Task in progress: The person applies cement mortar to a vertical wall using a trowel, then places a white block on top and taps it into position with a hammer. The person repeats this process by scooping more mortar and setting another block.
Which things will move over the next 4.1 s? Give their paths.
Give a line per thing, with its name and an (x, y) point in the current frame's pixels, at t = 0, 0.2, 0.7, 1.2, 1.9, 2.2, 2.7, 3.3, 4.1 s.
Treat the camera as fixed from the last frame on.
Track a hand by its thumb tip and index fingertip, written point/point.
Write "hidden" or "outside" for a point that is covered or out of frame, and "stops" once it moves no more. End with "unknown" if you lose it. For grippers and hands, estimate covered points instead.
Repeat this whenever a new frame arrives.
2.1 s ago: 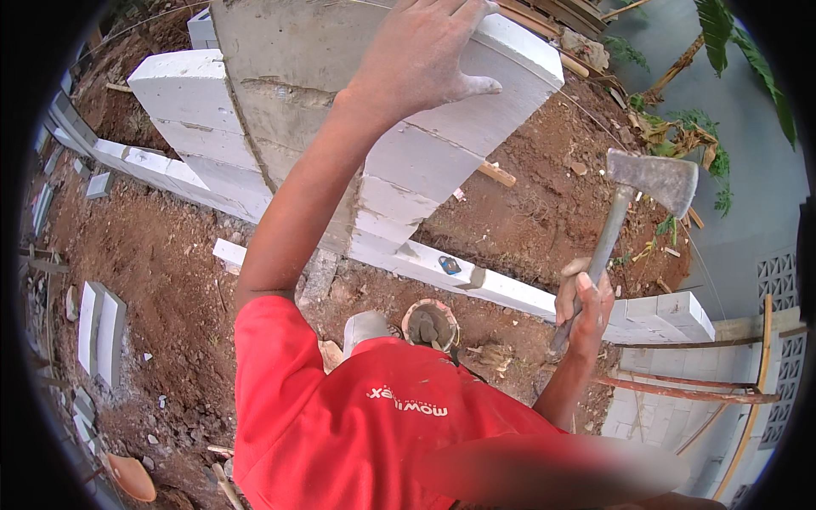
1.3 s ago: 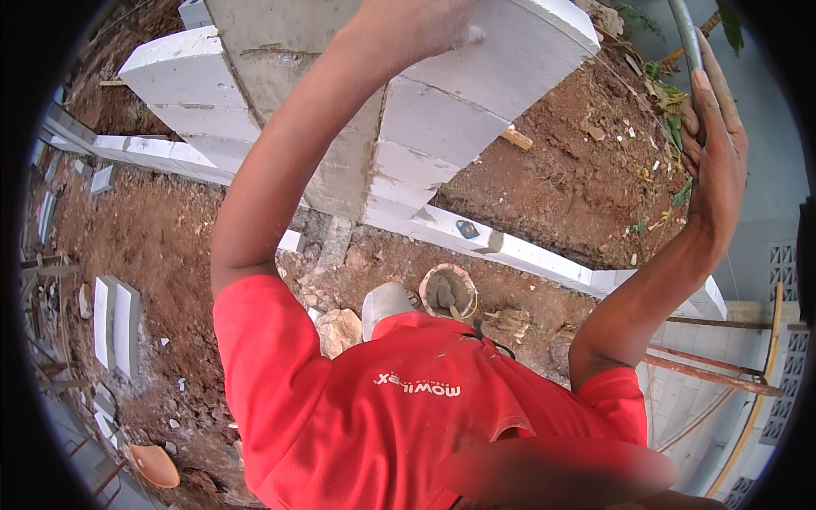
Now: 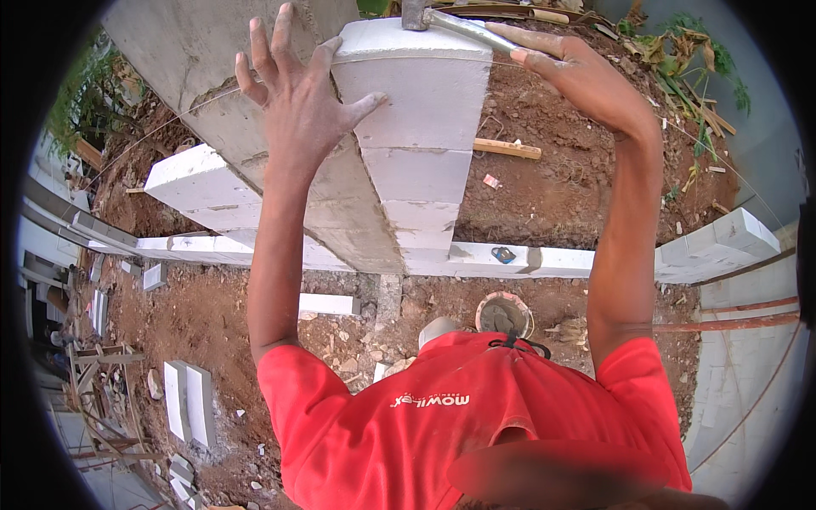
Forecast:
metal hatchet hammer: (453, 24) (459, 24) (493, 22) (558, 16) (530, 16) (562, 19) (444, 19) (404, 14) (611, 152)
white concrete block: (414, 87) (427, 81) (429, 80) (436, 78) (431, 74) (405, 77) (404, 81) (404, 81) (399, 95)
left hand: (397, 92)/(347, 32) (454, 93)/(392, 28) (449, 93)/(392, 36) (449, 94)/(392, 36) (462, 89)/(409, 31) (518, 91)/(481, 49) (490, 72)/(472, 47) (484, 77)/(469, 52) (428, 105)/(338, 85)
right hand: (514, 56)/(495, 26) (520, 54)/(501, 25) (560, 62)/(546, 29) (572, 50)/(552, 18) (592, 75)/(572, 48) (605, 68)/(593, 37) (479, 19)/(447, 4) (467, 14)/outside (592, 184)/(557, 191)

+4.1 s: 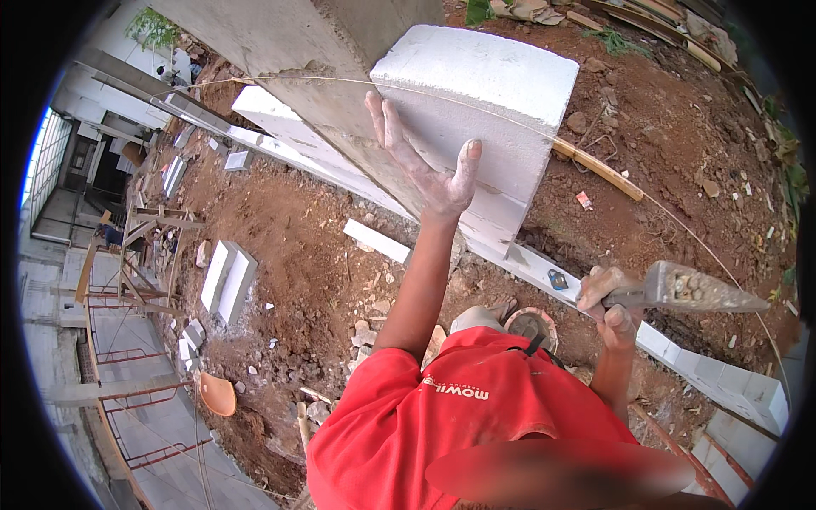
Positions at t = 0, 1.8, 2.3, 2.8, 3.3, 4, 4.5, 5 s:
metal hatchet hammer: (663, 289) (566, 341) (555, 342) (558, 328) (547, 322) (562, 315) (638, 210) (552, 198)
right hand: (613, 317)/(585, 293) (557, 352)/(567, 365) (550, 362)/(558, 369) (552, 347)/(558, 352) (540, 337)/(547, 340) (554, 336)/(560, 342) (621, 230)/(599, 230) (546, 219)/(530, 237)

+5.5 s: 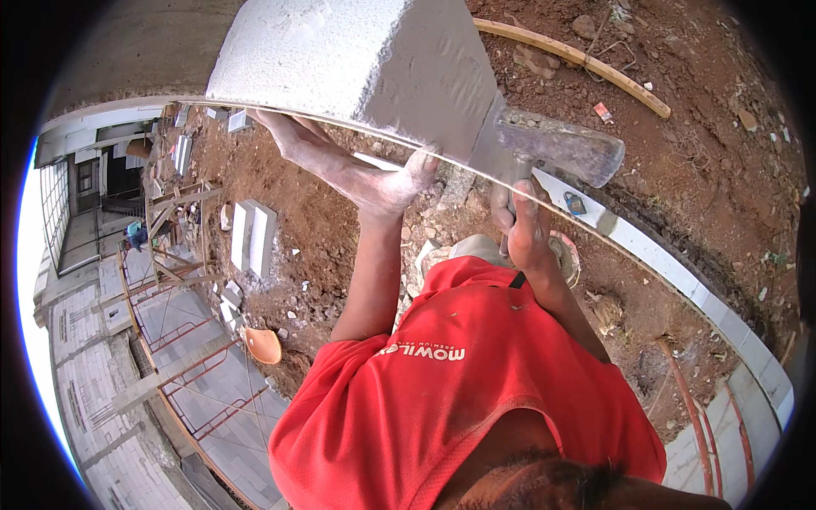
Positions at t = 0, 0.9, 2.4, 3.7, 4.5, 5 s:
metal hatchet hammer: (538, 149) (527, 157) (528, 130) (561, 148) (560, 148) (543, 144)
left hand: (448, 158)/(261, 116) (454, 159)/(252, 110) (194, 131)/(242, 69) (373, 146)/(248, 71) (367, 142)/(243, 66) (370, 148)/(245, 68)
right hand: (522, 183)/(506, 202) (506, 193)/(485, 188) (524, 172)/(508, 188) (536, 170)/(520, 171) (531, 178)/(519, 183) (532, 167)/(520, 182)

